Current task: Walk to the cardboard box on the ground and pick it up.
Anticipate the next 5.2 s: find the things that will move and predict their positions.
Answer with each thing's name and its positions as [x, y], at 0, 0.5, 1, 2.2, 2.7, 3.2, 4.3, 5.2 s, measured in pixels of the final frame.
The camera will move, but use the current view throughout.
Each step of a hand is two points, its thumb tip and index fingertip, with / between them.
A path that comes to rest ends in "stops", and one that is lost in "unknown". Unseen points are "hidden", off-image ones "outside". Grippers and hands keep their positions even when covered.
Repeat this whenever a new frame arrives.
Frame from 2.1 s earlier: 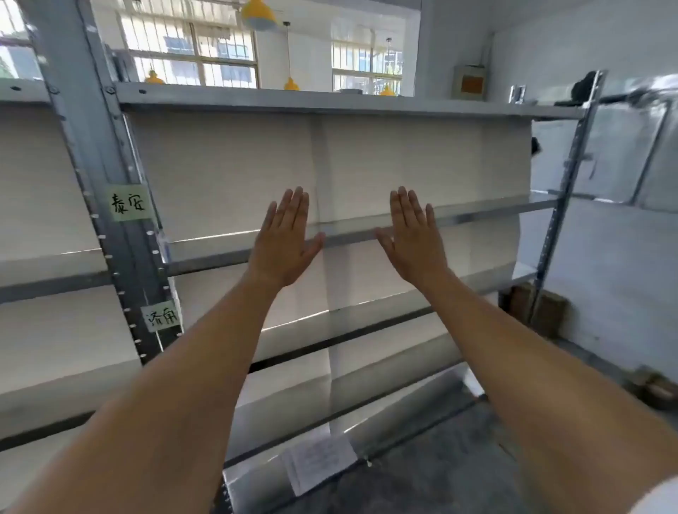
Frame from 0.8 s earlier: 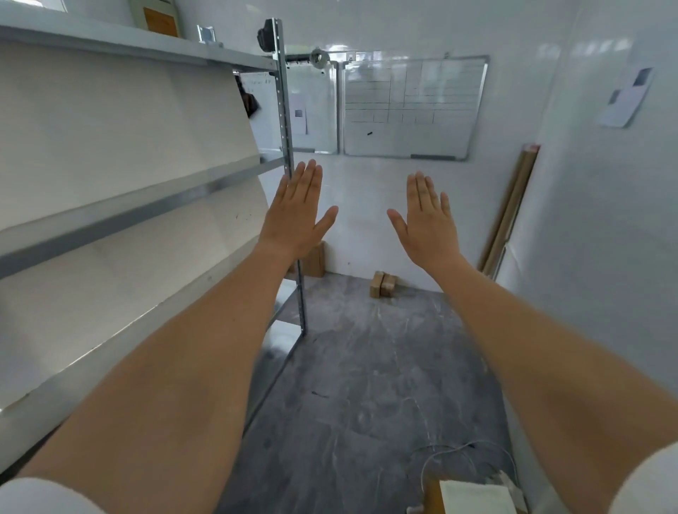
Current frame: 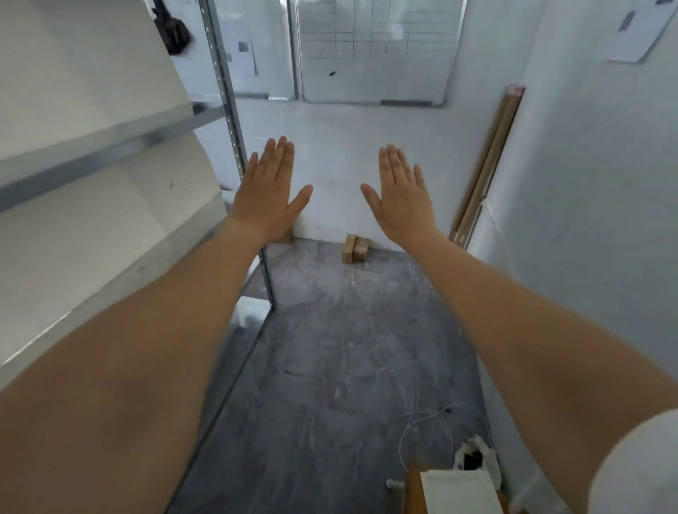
left hand: [306, 183]/[285, 141] [306, 151]/[291, 116] [323, 138]/[310, 109] [332, 114]/[325, 95] [342, 100]/[335, 82] [341, 102]/[335, 87] [345, 136]/[338, 136] [337, 181]/[336, 188]
right hand: [367, 183]/[388, 150] [344, 149]/[365, 120] [356, 135]/[373, 112] [354, 112]/[368, 97] [365, 102]/[376, 87] [358, 103]/[368, 91] [360, 145]/[368, 145] [358, 185]/[358, 193]

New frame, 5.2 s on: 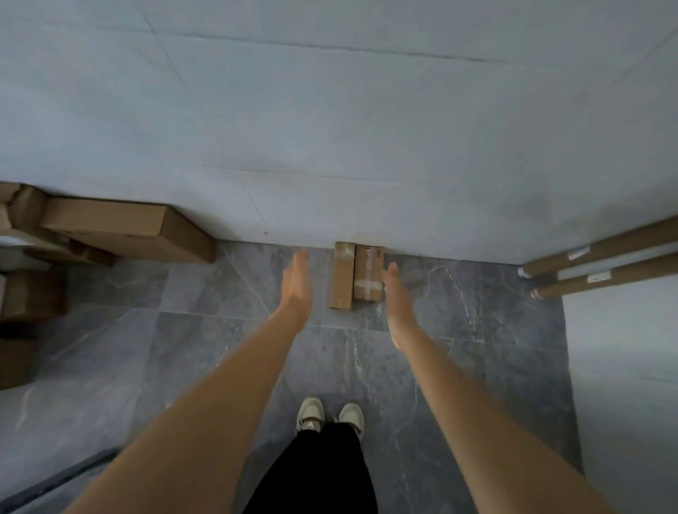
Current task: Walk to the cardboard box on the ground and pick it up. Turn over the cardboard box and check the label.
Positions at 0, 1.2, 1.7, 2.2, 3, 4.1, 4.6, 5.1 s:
long cardboard box with green note: [342, 276] [341, 275] [341, 276] [331, 282] [338, 131] hidden hidden hidden
left hand: [305, 249]/[302, 252] [330, 262]/[340, 262] [330, 262]/[338, 261] [320, 260]/[325, 262] outside unknown
right hand: [391, 261]/[385, 262] [354, 269]/[354, 261] [350, 269]/[352, 261] [338, 267]/[343, 261] [389, 29]/outside unknown

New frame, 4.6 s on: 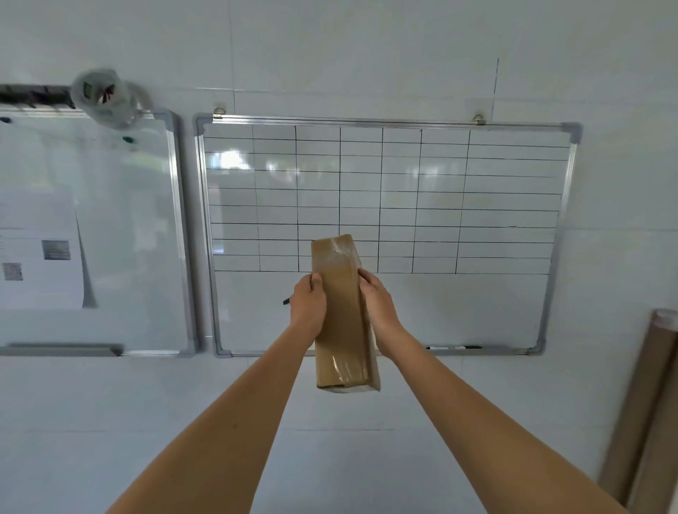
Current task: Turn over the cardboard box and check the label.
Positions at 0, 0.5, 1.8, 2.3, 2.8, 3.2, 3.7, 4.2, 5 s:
long cardboard box with green note: [343, 314] [350, 307] [354, 304] [351, 304] [346, 304] [340, 305] [362, 296] [371, 295] [355, 311]
left hand: [311, 274]/[322, 285] [313, 265]/[325, 276] [322, 257]/[335, 272] [332, 275]/[329, 279] [342, 270]/[322, 269] [331, 265]/[323, 274] [354, 253]/[346, 265] [333, 275]/[335, 269] [343, 279]/[353, 288]
right hand: [359, 275]/[353, 268] [358, 265]/[373, 271] [370, 267]/[365, 284] [368, 266]/[382, 279] [361, 263]/[377, 270] [370, 267]/[369, 273] [376, 249]/[359, 269] [387, 260]/[386, 265] [381, 268]/[365, 290]

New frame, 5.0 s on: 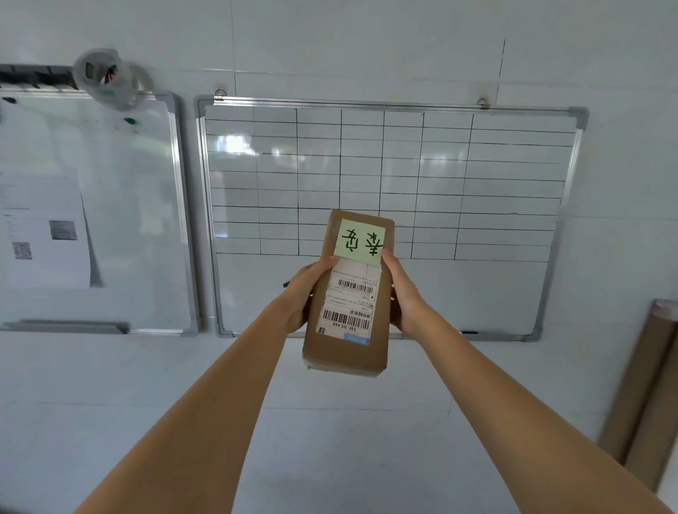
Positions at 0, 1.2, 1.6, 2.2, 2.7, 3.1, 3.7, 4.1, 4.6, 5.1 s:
long cardboard box with green note: [351, 293] [349, 282] [333, 288] [335, 290] [327, 255] [323, 265] [338, 254] [335, 260] [338, 266] [231, 285]
left hand: [339, 261]/[350, 270] [307, 268]/[295, 281] [285, 270]/[289, 277] [282, 267]/[274, 279] [306, 251]/[305, 267] [305, 259]/[301, 265] [307, 243]/[310, 245] [303, 250]/[305, 252] [308, 247]/[307, 256] [193, 264]/[197, 270]
right hand: [378, 250]/[362, 272] [392, 261]/[391, 280] [378, 270]/[379, 281] [377, 274]/[375, 281] [357, 267]/[355, 277] [350, 290]/[366, 298] [357, 242]/[346, 253] [356, 247]/[344, 258] [359, 250]/[348, 261] [252, 260]/[248, 278]

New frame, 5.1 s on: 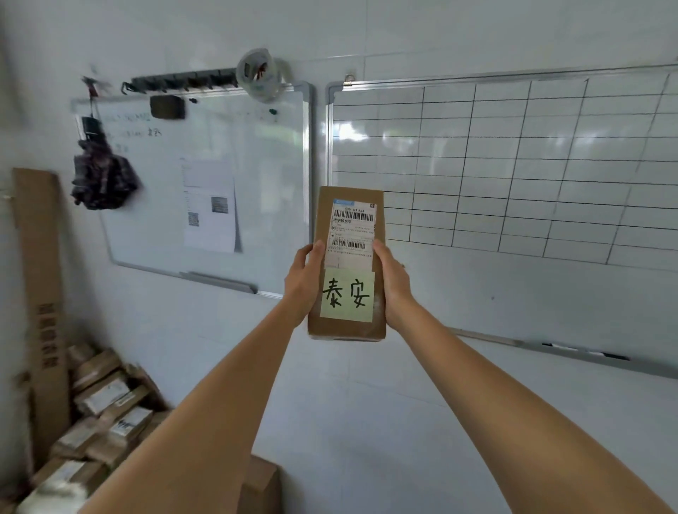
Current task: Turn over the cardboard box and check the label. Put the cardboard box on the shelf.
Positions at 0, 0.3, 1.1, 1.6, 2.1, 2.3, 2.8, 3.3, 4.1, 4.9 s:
long cardboard box with green note: [349, 264] [305, 273] [250, 310] outside outside outside hidden hidden hidden hidden
left hand: [320, 241]/[320, 247] [277, 249]/[278, 255] [209, 291]/[199, 293] outside outside outside unknown
right hand: [370, 242]/[363, 259] [328, 254]/[318, 270] [275, 278]/[258, 298] [86, 446]/[76, 468] outside outside unknown

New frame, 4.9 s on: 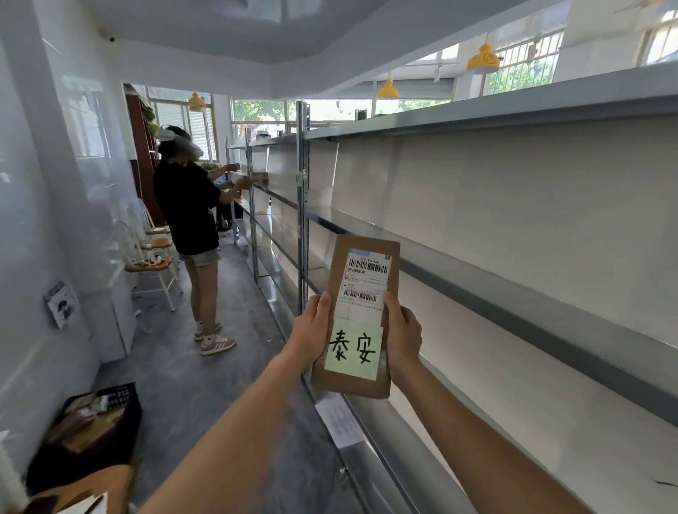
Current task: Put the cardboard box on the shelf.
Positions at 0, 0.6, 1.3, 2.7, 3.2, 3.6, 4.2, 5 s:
long cardboard box with green note: [357, 316] [340, 270] [320, 246] [293, 221] [286, 238] [286, 243] [278, 246] [298, 208]
left hand: [327, 292]/[335, 300] [318, 251]/[325, 260] [302, 232]/[309, 238] [281, 210]/[286, 217] [277, 229]/[281, 234] [279, 235]/[282, 240] [276, 237]/[278, 242] [283, 211]/[293, 219]
right hand: [390, 294]/[384, 306] [360, 253]/[359, 265] [336, 233]/[337, 243] [303, 212]/[305, 219] [297, 231]/[295, 236] [296, 236]/[295, 242] [286, 241]/[289, 247] [303, 201]/[309, 210]

